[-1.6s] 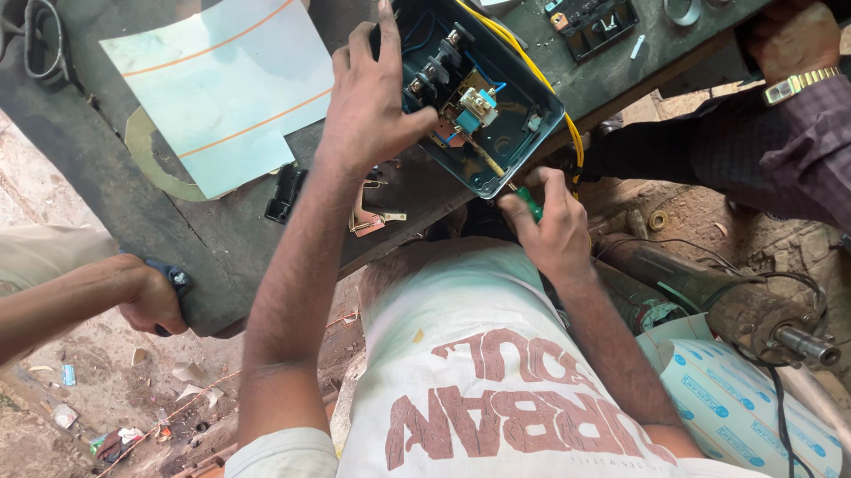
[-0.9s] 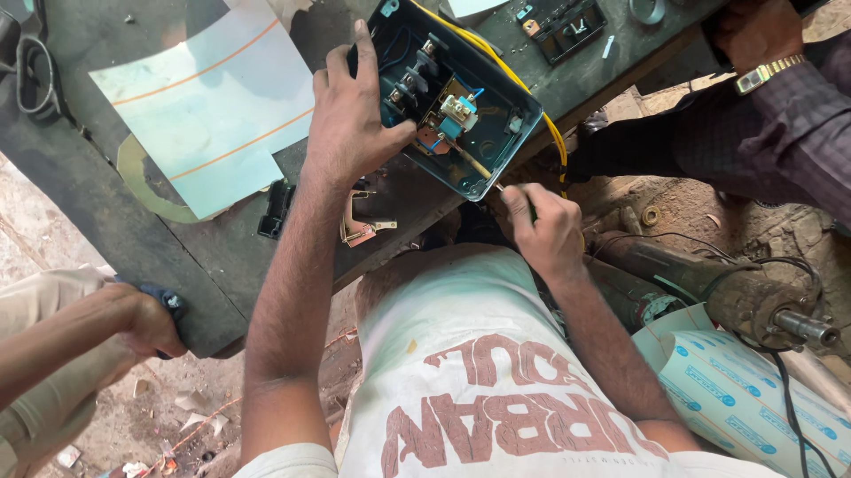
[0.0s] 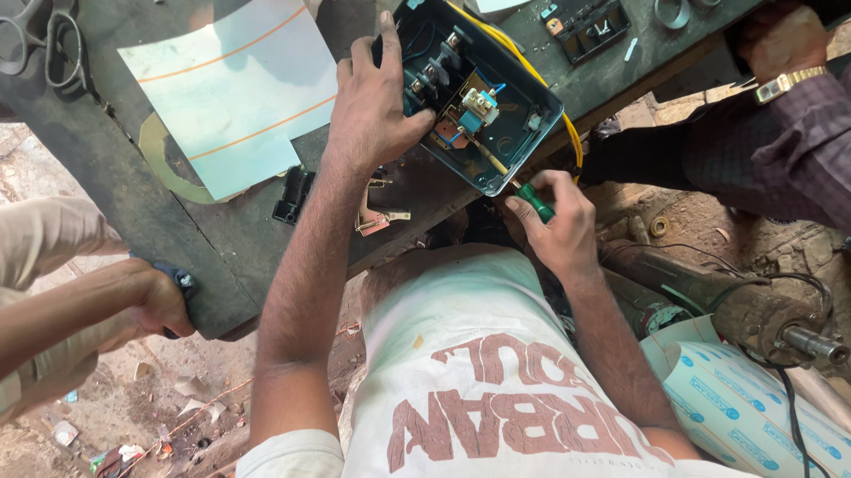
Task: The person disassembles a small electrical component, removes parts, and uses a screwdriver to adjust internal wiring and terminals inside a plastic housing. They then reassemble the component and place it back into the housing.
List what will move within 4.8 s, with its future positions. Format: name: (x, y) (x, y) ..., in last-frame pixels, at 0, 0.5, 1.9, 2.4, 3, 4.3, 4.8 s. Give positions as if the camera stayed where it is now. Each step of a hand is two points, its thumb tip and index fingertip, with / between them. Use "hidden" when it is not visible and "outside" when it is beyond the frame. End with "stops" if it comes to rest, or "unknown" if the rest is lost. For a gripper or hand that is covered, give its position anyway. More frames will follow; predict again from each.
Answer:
green-handled screwdriver: (515, 183) (517, 184) (523, 180) (523, 179) (525, 179) (572, 141) (544, 133)
dark blue housing with switch mechanism: (471, 93) (472, 100) (474, 95) (474, 92) (479, 97) (461, 76) (461, 74)
left hand: (421, 116)/(381, 19) (433, 123)/(379, 14) (431, 116)/(385, 16) (431, 117)/(385, 16) (437, 115)/(390, 7) (475, 53)/outside (467, 56)/outside
right hand: (511, 204)/(536, 188) (517, 198)/(546, 188) (528, 186)/(536, 191) (526, 184)/(534, 193) (522, 193)/(543, 181) (583, 151)/(580, 143) (568, 140)/(551, 152)

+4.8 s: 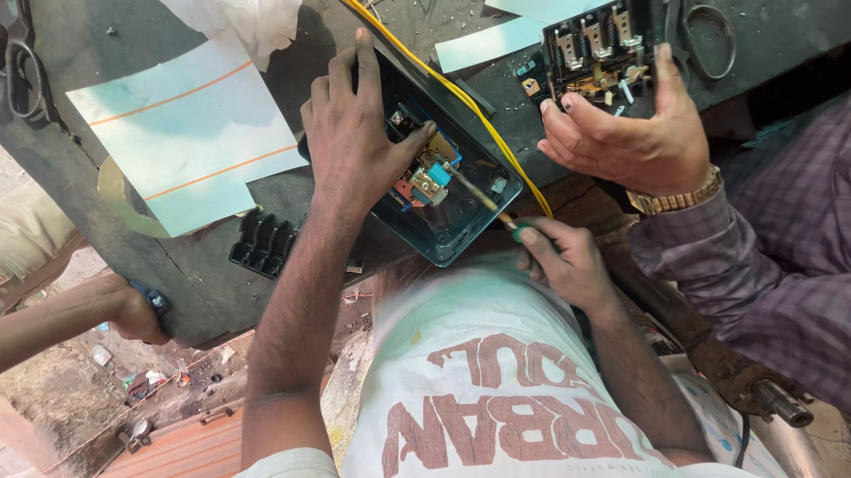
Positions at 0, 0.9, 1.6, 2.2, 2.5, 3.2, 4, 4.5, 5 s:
dark blue housing with switch mechanism: (415, 162) (417, 158) (418, 157) (419, 157) (422, 159) (426, 162) (428, 158) stops
left hand: (426, 134)/(358, 32) (428, 133)/(360, 29) (429, 134)/(362, 32) (432, 133)/(364, 33) (430, 134)/(365, 32) (436, 133)/(368, 35) (422, 141)/(391, 125) stops
right hand: (526, 235)/(512, 235) (527, 220)/(504, 235) (524, 225)/(507, 231) (515, 226)/(519, 226) (516, 225)/(525, 223) (509, 243)/(538, 222) (511, 237)/(531, 216) (509, 241)/(543, 216) (522, 229)/(539, 221)

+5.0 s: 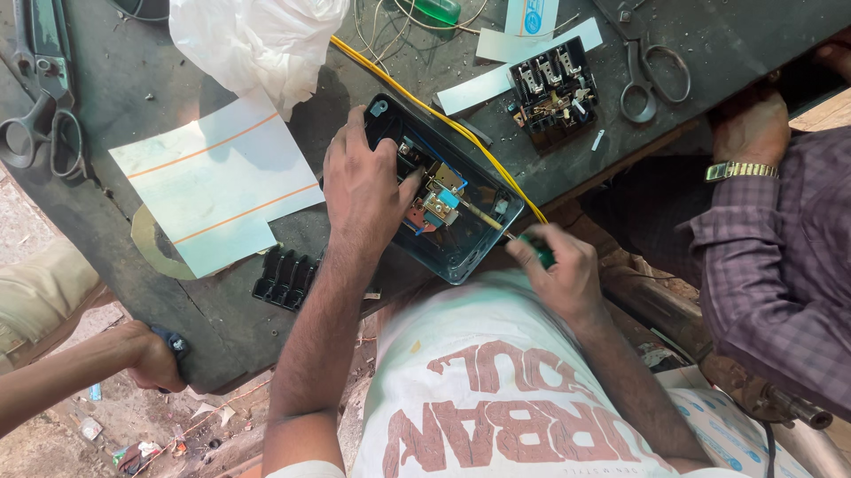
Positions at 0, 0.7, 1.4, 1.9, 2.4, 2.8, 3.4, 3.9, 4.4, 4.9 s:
green-handled screwdriver: (511, 235) (515, 234) (513, 230) (578, 266) (582, 272) (567, 278) (531, 259) (527, 254) (499, 234) (500, 231)
dark blue housing with switch mechanism: (427, 190) (430, 190) (429, 186) (422, 183) (434, 173) (426, 170) (438, 168) (432, 156) stops
left hand: (413, 177)/(389, 158) (421, 175)/(388, 163) (417, 177)/(390, 152) (409, 173)/(379, 150) (410, 179)/(379, 159) (404, 171)/(377, 155) (422, 165)/(396, 141) (399, 166)/(376, 148) (406, 165)/(388, 145) (410, 163)/(386, 140)
right hand: (512, 246)/(527, 240) (515, 243)/(531, 230) (509, 242)/(530, 225) (584, 276)/(592, 263) (589, 282)/(596, 272) (572, 286)/(576, 277) (529, 272)/(544, 252) (520, 267)/(534, 246) (504, 249)/(507, 231) (512, 231)/(506, 248)

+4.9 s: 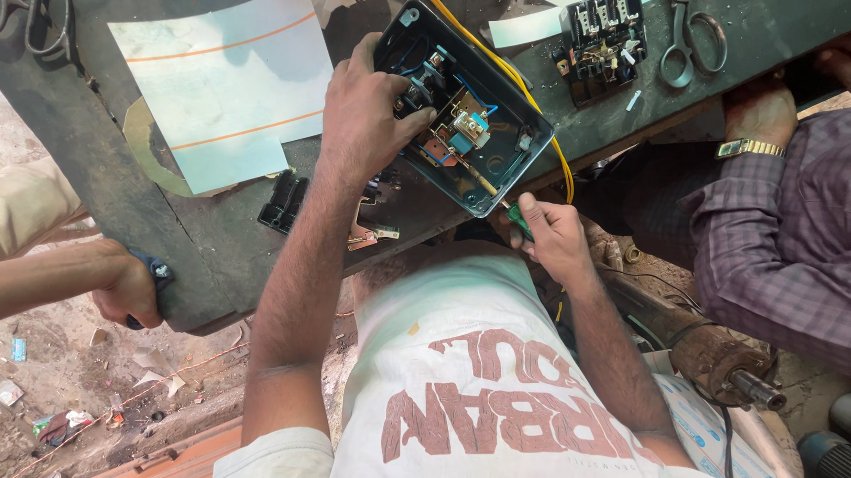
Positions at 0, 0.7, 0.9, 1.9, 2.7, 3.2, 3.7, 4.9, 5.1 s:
green-handled screwdriver: (505, 204) (504, 203) (507, 205) (509, 202) (506, 201) (512, 197) (509, 205) (510, 200) (528, 213)
right hand: (518, 204)/(507, 222) (506, 211)/(518, 211) (498, 223)/(525, 208) (504, 213)/(519, 207) (498, 215)/(525, 206) (515, 209)/(532, 203) (506, 214)/(526, 219) (503, 213)/(524, 203) (516, 224)/(538, 213)

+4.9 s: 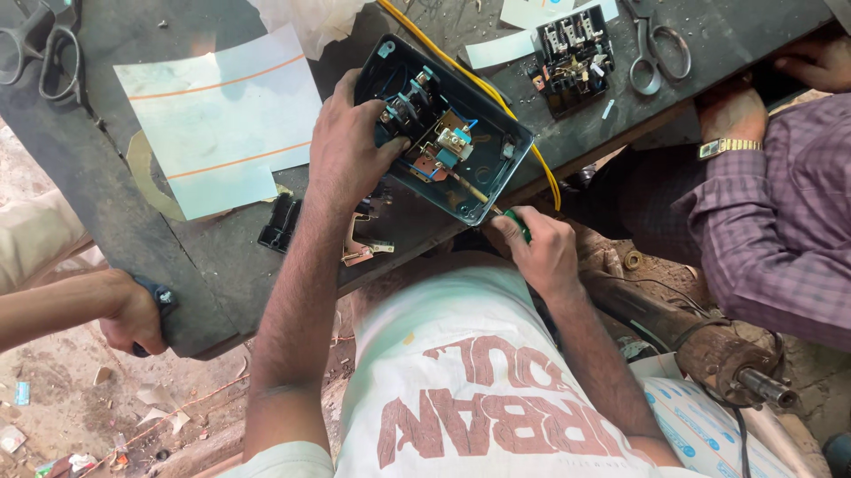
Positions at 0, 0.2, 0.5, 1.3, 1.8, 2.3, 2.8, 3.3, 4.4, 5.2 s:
green-handled screwdriver: (497, 210) (515, 221) (579, 250) (542, 186) (519, 171) (518, 169) (522, 166) (536, 148) stops
dark blue housing with switch mechanism: (437, 131) (440, 130) (431, 134) (429, 131) (430, 127) (431, 122) (434, 121) (443, 115) stops
left hand: (400, 145)/(387, 112) (406, 146)/(386, 110) (407, 145)/(386, 106) (428, 106)/(404, 75) (427, 104)/(408, 81) (428, 99)/(408, 78) (434, 98)/(414, 74) (445, 81)/(426, 60) (448, 76)/(421, 56) (445, 81)/(414, 58)
right hand: (491, 223)/(511, 212) (505, 233)/(525, 220) (578, 264)/(586, 250) (543, 196)/(545, 186) (522, 186)/(530, 170) (527, 176)/(525, 172) (524, 170)/(534, 166) (536, 163)/(554, 147) stops

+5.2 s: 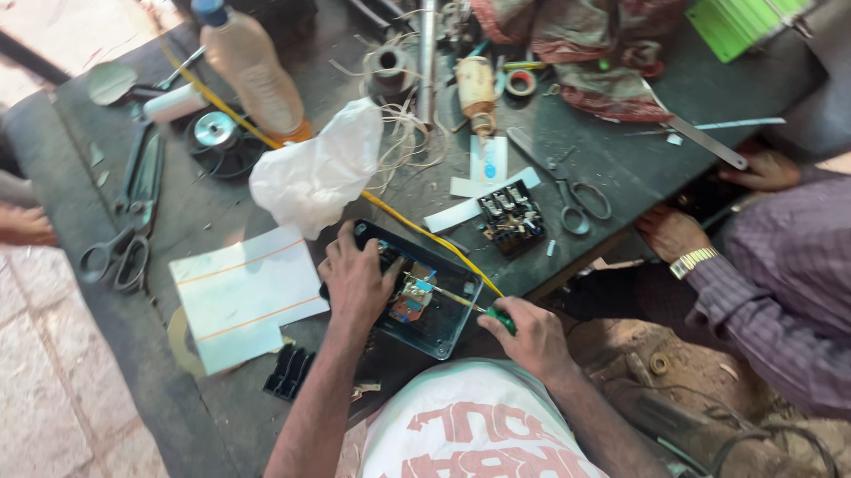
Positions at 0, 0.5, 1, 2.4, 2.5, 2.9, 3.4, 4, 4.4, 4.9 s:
left hand: (400, 265)/(375, 251) (400, 266)/(375, 252) (397, 270)/(374, 253) (389, 277)/(370, 258) (391, 281)/(374, 263) (378, 271)/(358, 255) (381, 278)/(366, 255) stops
right hand: (483, 320)/(498, 308) (479, 315)/(494, 307) (479, 322)/(498, 312) (479, 316)/(491, 308) (482, 313)/(492, 306) (472, 307)/(482, 296) (474, 317)/(483, 307) stops

